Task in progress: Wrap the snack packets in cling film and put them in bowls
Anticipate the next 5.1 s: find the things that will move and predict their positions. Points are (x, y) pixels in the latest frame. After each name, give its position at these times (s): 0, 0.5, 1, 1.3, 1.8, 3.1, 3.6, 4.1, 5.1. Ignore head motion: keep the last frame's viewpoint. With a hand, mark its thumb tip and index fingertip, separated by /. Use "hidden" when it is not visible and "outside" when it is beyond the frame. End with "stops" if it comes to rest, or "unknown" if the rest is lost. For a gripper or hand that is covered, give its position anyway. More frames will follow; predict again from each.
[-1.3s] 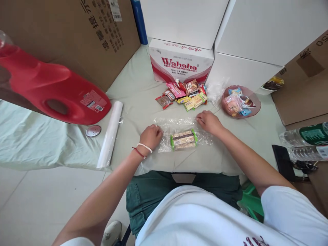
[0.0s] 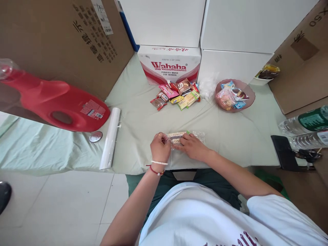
green-edged cracker packets: (179, 138) (181, 137) (175, 136) (175, 136) (175, 134) (242, 90) (242, 91) (247, 93) (247, 93)
cling film sheet: (182, 139) (187, 138) (175, 136) (175, 135) (175, 134) (241, 91) hidden hidden hidden
left hand: (168, 139)/(168, 140) (187, 149)/(183, 137) (185, 148)/(183, 138) (176, 155)/(181, 153) unknown
right hand: (182, 148)/(173, 147) (201, 139)/(203, 134) (180, 132)/(180, 133) (172, 139)/(174, 137) (176, 139)/(172, 136) (246, 84)/(246, 86) (243, 83)/(239, 82) (215, 76)/(215, 76) (193, 151)/(191, 145)

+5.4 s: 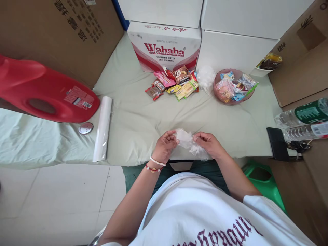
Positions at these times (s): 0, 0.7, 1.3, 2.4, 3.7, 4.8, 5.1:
cling film sheet: (188, 142) (187, 144) (185, 141) (187, 143) (178, 135) (184, 132) (183, 132)
left hand: (181, 140)/(176, 134) (171, 136)/(166, 129) (186, 138)/(181, 142) (170, 138)/(168, 138) (168, 128)/(162, 122) (168, 137)/(167, 125) (166, 143)/(166, 126)
right hand: (192, 139)/(192, 141) (199, 140)/(198, 141) (200, 138)/(197, 141) (194, 132)/(194, 138) (191, 122)/(192, 122) (173, 159)/(170, 160) (198, 160)/(192, 148)

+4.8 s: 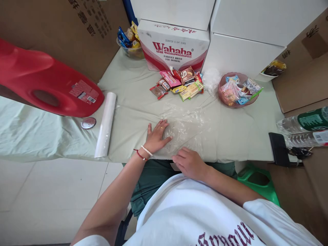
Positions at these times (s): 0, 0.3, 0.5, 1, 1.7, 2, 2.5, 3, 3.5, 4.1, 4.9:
green-edged cracker packets: (191, 90) (191, 90) (191, 90) (190, 92) (204, 112) (204, 127) (187, 129) (196, 136) (183, 132) (183, 133) (185, 130)
left hand: (172, 136)/(171, 124) (169, 142)/(169, 125) (167, 144)/(169, 127) (167, 145)/(169, 128) stops
right hand: (176, 159)/(173, 159) (201, 161)/(195, 149) (211, 140)/(205, 133) (194, 93)/(189, 88) (202, 121)/(200, 113) (205, 132)/(197, 131) (190, 137)/(191, 124) (202, 142)/(202, 139) (185, 139)/(187, 132) (187, 139)/(184, 129) (198, 154)/(194, 141)

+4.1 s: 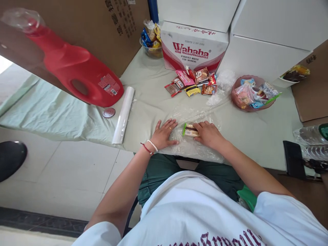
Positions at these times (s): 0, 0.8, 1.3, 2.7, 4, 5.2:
cling film sheet: (197, 135) (193, 131) (196, 124) (198, 129) (199, 127) (192, 125)
left hand: (179, 141)/(178, 123) (167, 147)/(176, 137) (175, 126)/(174, 126) (178, 118)/(171, 113) (197, 139)/(202, 128) (185, 130)/(180, 122)
right hand: (196, 137)/(194, 127) (206, 152)/(204, 139) (218, 132)/(213, 131) (193, 136)/(185, 132) (209, 125)/(208, 126) (197, 125)/(190, 124)

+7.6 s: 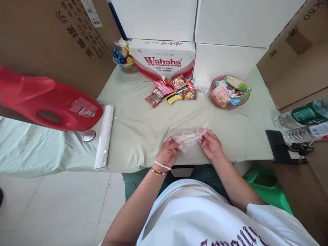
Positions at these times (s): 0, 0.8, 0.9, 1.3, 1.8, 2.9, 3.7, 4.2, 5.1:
cling film sheet: (191, 138) (184, 135) (186, 135) (191, 140) (184, 138) (178, 138) (176, 139) (182, 138) (184, 133)
left hand: (183, 142)/(177, 141) (174, 137)/(171, 144) (173, 136)/(172, 142) (181, 141)/(179, 145) (178, 143)/(176, 143) (155, 130)/(154, 134) (156, 136)/(154, 134) (174, 135)/(175, 130) (168, 138)/(163, 126)
right hand: (203, 133)/(201, 130) (189, 133)/(188, 136) (189, 133)/(188, 136) (197, 133)/(194, 134) (180, 138)/(181, 147) (194, 134)/(196, 136) (194, 134)/(194, 136) (195, 134)/(195, 135) (227, 137)/(225, 135)

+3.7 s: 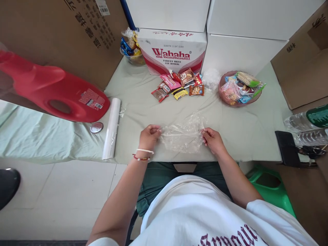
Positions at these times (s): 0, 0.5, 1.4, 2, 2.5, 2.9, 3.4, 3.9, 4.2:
cling film sheet: (182, 135) (188, 134) (190, 129) (188, 129) (190, 129) (187, 130) (186, 132) (186, 131) (185, 119)
brown snack packet: (187, 77) (187, 77) (187, 77) (187, 74) (184, 115) (187, 125) stops
left hand: (162, 130)/(159, 128) (180, 131)/(180, 126) (174, 133)/(169, 121) (174, 134)/(170, 121) (174, 134)/(169, 122) (175, 134)/(169, 121) (169, 131)/(164, 120) (169, 150)/(175, 136) (167, 130)/(169, 130)
right hand: (201, 131)/(200, 133) (201, 131)/(201, 132) (234, 136)/(231, 133) (180, 75)/(182, 66) (185, 116)/(185, 114) (193, 128)/(187, 126) (198, 142)/(196, 137) (205, 140)/(200, 142) (206, 122)/(202, 124)

